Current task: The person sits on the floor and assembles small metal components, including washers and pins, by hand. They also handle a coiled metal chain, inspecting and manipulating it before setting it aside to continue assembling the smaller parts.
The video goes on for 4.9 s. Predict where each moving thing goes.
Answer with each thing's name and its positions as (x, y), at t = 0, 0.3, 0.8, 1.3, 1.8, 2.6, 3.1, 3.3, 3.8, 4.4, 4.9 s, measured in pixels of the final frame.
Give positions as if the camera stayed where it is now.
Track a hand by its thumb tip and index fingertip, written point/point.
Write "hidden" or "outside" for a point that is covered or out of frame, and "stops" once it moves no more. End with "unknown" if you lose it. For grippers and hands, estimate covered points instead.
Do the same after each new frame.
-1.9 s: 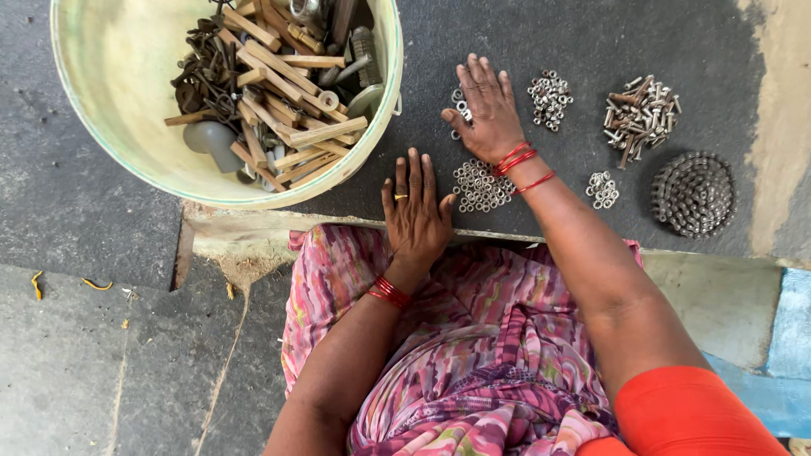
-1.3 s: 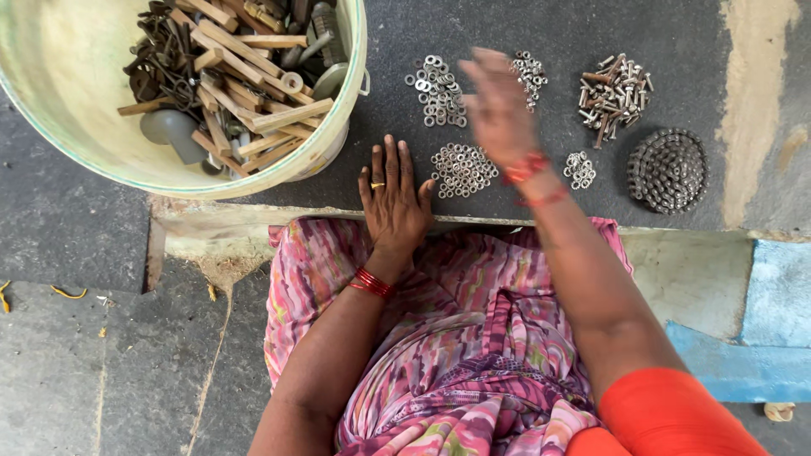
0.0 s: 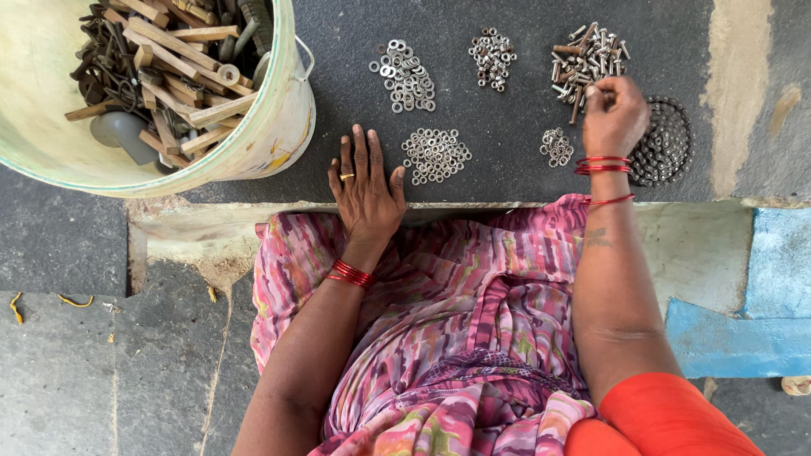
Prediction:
short silver bolt: hidden hidden hidden hidden (458, 199) hidden hidden hidden hidden (413, 196) (421, 163)
left hand: (400, 165)/(370, 130) (400, 163)/(370, 129) (401, 163)/(371, 128) (399, 163)/(368, 130) (448, 195)/(444, 165) (425, 274)/(424, 253) (418, 250)/(419, 223) (420, 244)/(422, 225) (407, 209)/(408, 201) (416, 196)/(420, 186) (415, 167)/(417, 155)
right hand: (592, 88)/(597, 86) (569, 97)/(575, 92) (559, 98)/(575, 98) (584, 99)/(586, 95) (475, 176)/(472, 176) (426, 248)/(419, 246) (425, 223)/(418, 203) (425, 219)/(413, 190) (564, 129)/(576, 95) (499, 109)/(513, 76) (538, 123)/(542, 114)

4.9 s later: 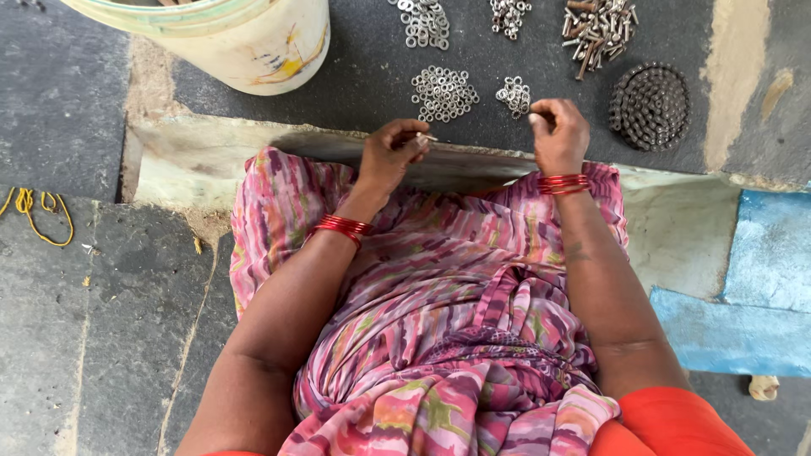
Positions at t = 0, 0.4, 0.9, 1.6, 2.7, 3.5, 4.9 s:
short silver bolt: (428, 137) (443, 154) (446, 150) (449, 153) (449, 152) stops
small metal washer: hidden hidden (522, 125) (459, 151) (454, 150) hidden hidden
left hand: (422, 139)/(425, 130) (439, 155)/(441, 150) (443, 155)/(446, 148) (443, 156)/(449, 150) (445, 153)/(451, 148) (439, 147)/(446, 137) (443, 149)/(448, 144)
right hand: (533, 118)/(537, 109) (517, 122)/(534, 114) (520, 126)/(536, 125) (464, 152)/(461, 145) (463, 145)/(454, 137) (519, 107)/(522, 93) (468, 135)/(465, 128)

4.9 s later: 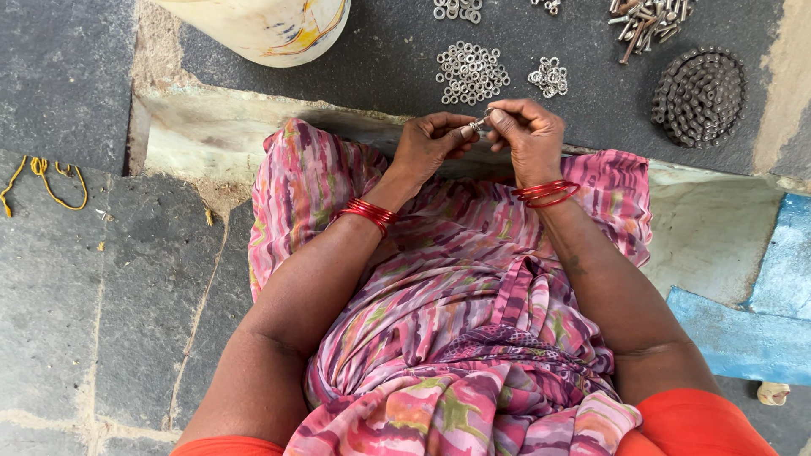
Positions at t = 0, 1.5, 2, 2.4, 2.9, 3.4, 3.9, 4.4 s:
small metal washer: hidden hidden hidden (545, 95) (479, 120) hidden hidden hidden
small metal washer: hidden hidden hidden hidden hidden hidden (558, 92) (507, 116)
right hand: (495, 114)/(492, 106) (566, 84)/(570, 71) (554, 84)/(562, 76) (545, 83)/(546, 75) (478, 129)/(484, 111) (573, 100)/(576, 87) (552, 100)/(562, 86) (509, 120)/(505, 114)

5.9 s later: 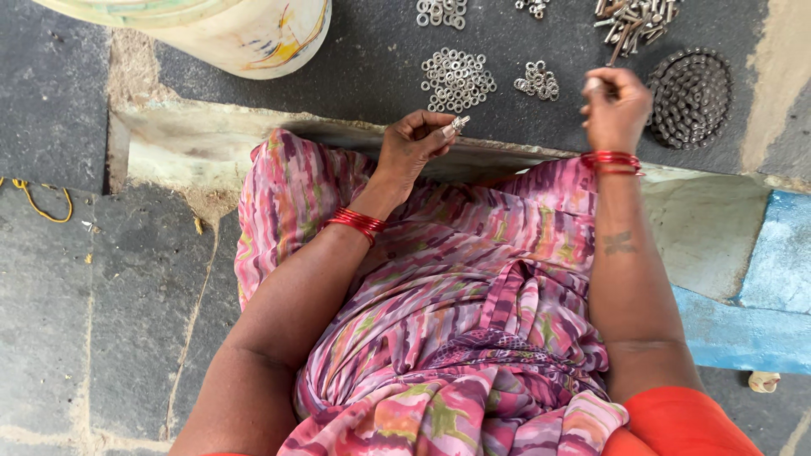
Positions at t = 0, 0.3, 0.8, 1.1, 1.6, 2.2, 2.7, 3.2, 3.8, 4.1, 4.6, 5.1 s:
short silver bolt: (459, 123) (459, 122) (449, 118) (443, 112) (433, 119) (438, 120) (441, 118) (439, 115) (451, 108) (548, 51) (520, 36) (520, 36)
small steel nut: hidden hidden hidden (477, 100) (465, 116) (469, 116) (468, 114) (467, 114) hidden hidden hidden hidden
right hand: (589, 79)/(586, 72) (579, 74)/(579, 70) (536, 23)/(550, 26) (483, 100)/(485, 90) (470, 122)/(468, 109) (474, 116)/(477, 117) (474, 107)/(477, 110) (470, 119)/(467, 112) (482, 111)/(482, 107) (570, 56)/(573, 48) (572, 43)/(575, 40) (621, 71)/(628, 70)

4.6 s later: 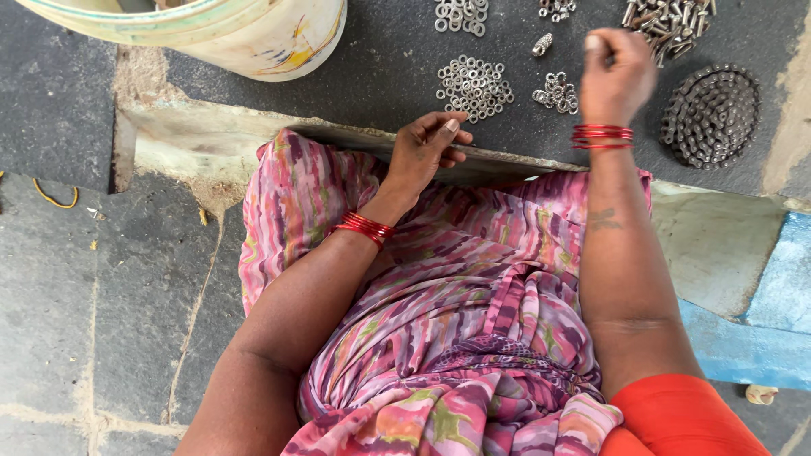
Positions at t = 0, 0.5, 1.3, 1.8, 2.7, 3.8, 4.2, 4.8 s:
short silver bolt: hidden hidden hidden hidden (609, 58) (439, 97) (451, 108) (454, 109)
left hand: (452, 123)/(464, 117) (451, 122)/(462, 118) (455, 120)/(466, 117) (453, 116)/(464, 110) (454, 116)/(461, 106) (436, 105)/(436, 101) (447, 115)/(448, 110) (449, 115)/(450, 111)
right hand: (594, 40)/(597, 38) (644, 69)/(652, 70) (618, 66)/(628, 62) (628, 71)/(632, 70) (618, 68)/(618, 67) (528, 82)/(532, 76) (492, 93)/(508, 75) (495, 89)/(499, 85)

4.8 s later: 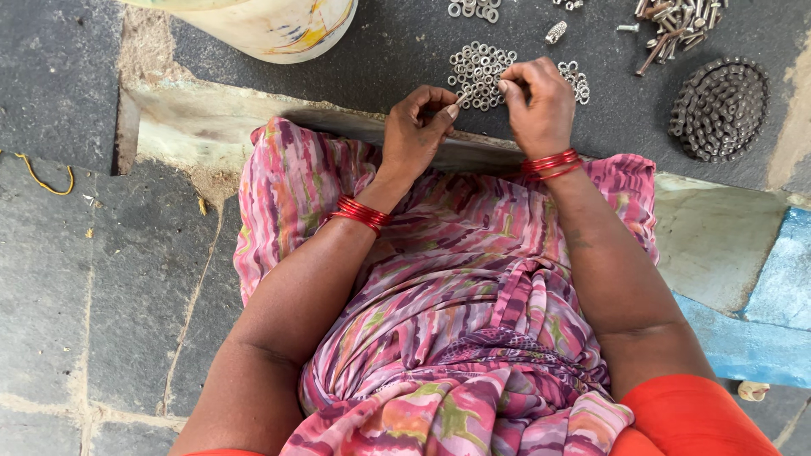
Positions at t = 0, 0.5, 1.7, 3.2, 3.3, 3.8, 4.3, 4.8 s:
flat silver washer: (501, 82) (479, 98) (478, 102) hidden hidden hidden hidden hidden
flat silver washer: hidden hidden hidden (489, 93) (482, 94) (475, 103) hidden hidden
right hand: (502, 82)/(506, 78) (486, 97)/(483, 92) (489, 94)/(475, 92) (491, 95)/(499, 93) (484, 99)/(495, 92) (472, 111)/(480, 96) (482, 106)/(490, 87) (476, 112)/(487, 109)

